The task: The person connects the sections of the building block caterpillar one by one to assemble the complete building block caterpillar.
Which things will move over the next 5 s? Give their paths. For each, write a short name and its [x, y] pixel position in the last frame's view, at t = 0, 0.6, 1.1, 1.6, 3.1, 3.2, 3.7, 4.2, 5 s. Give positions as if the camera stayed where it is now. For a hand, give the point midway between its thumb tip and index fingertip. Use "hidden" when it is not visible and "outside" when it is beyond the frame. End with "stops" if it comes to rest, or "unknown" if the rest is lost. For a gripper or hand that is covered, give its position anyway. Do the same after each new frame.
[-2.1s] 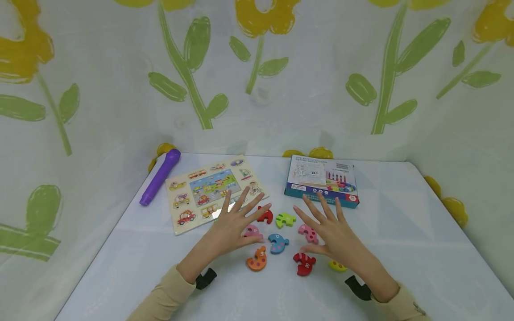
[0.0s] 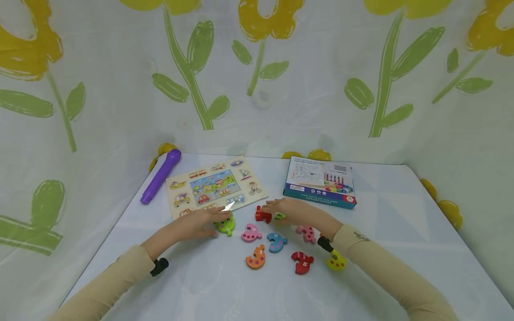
green caterpillar head block: [226, 226] [226, 226] [226, 226] [226, 227] [223, 234] [224, 234] [222, 235] stops
red number 2 caterpillar block: [263, 215] [263, 215] [263, 215] [264, 215] [251, 223] [249, 224] [240, 227] [235, 226] [233, 228]
left hand: [223, 227] [227, 227] [227, 227] [224, 227] [216, 237] [216, 237] stops
right hand: [266, 220] [259, 217] [259, 219] [260, 219] [248, 229] [245, 229] [236, 231] [230, 230] [227, 232]

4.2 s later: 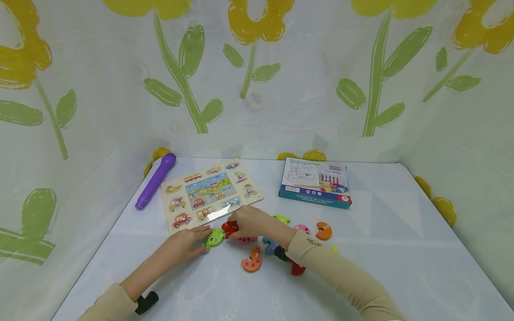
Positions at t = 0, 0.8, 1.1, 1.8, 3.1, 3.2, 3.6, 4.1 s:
red number 2 caterpillar block: [230, 229] [228, 230] [228, 231] [228, 232] [228, 232] [228, 232] [227, 235] [225, 244]
right hand: [226, 233] [223, 235] [223, 235] [223, 236] [250, 250] [253, 255] [254, 264] [250, 264]

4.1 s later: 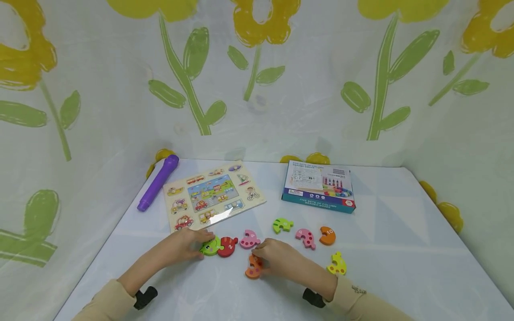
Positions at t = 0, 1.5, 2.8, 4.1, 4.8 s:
green caterpillar head block: [210, 246] [213, 258] stops
red number 2 caterpillar block: [227, 247] [229, 263] stops
orange caterpillar block with pink dots: [254, 267] [254, 263] [244, 263] stops
left hand: [207, 250] [212, 260] [212, 263] [221, 262] [221, 261]
right hand: [253, 268] [247, 265] [236, 266] [250, 244] [248, 246]

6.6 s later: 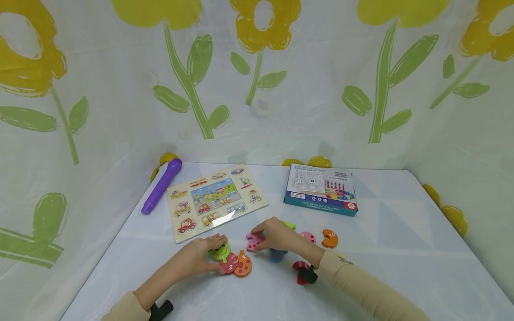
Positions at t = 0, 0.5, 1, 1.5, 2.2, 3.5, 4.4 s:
pink dotted caterpillar block: [255, 242] [254, 241] [255, 244] [252, 246] [249, 251] stops
right hand: [249, 244] [248, 244] [250, 247] [250, 248] [246, 252] [246, 253] [261, 239]

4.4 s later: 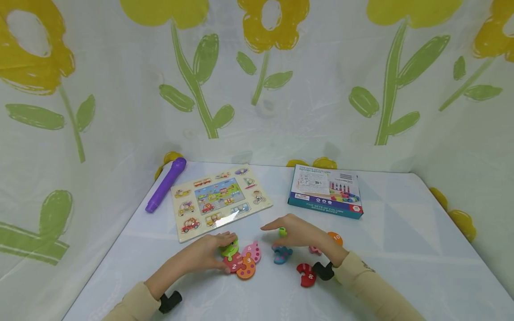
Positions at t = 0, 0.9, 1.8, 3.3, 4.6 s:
green striped caterpillar block: [284, 232] [284, 232] [288, 229] [275, 227] [259, 236]
right hand: [265, 241] [282, 235] [289, 231] [272, 231] [256, 242]

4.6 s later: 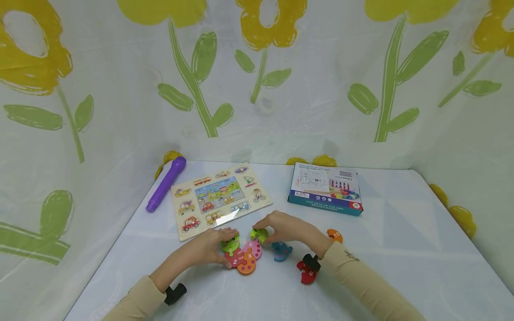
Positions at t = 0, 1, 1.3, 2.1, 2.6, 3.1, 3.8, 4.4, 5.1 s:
blue caterpillar block: [282, 251] [282, 251] [282, 251] [282, 251] [282, 251] [281, 251] [281, 250] [278, 246] [272, 243]
right hand: [256, 240] [255, 242] [256, 241] [269, 241] [277, 245] [278, 253] [277, 251] [274, 247] [270, 245]

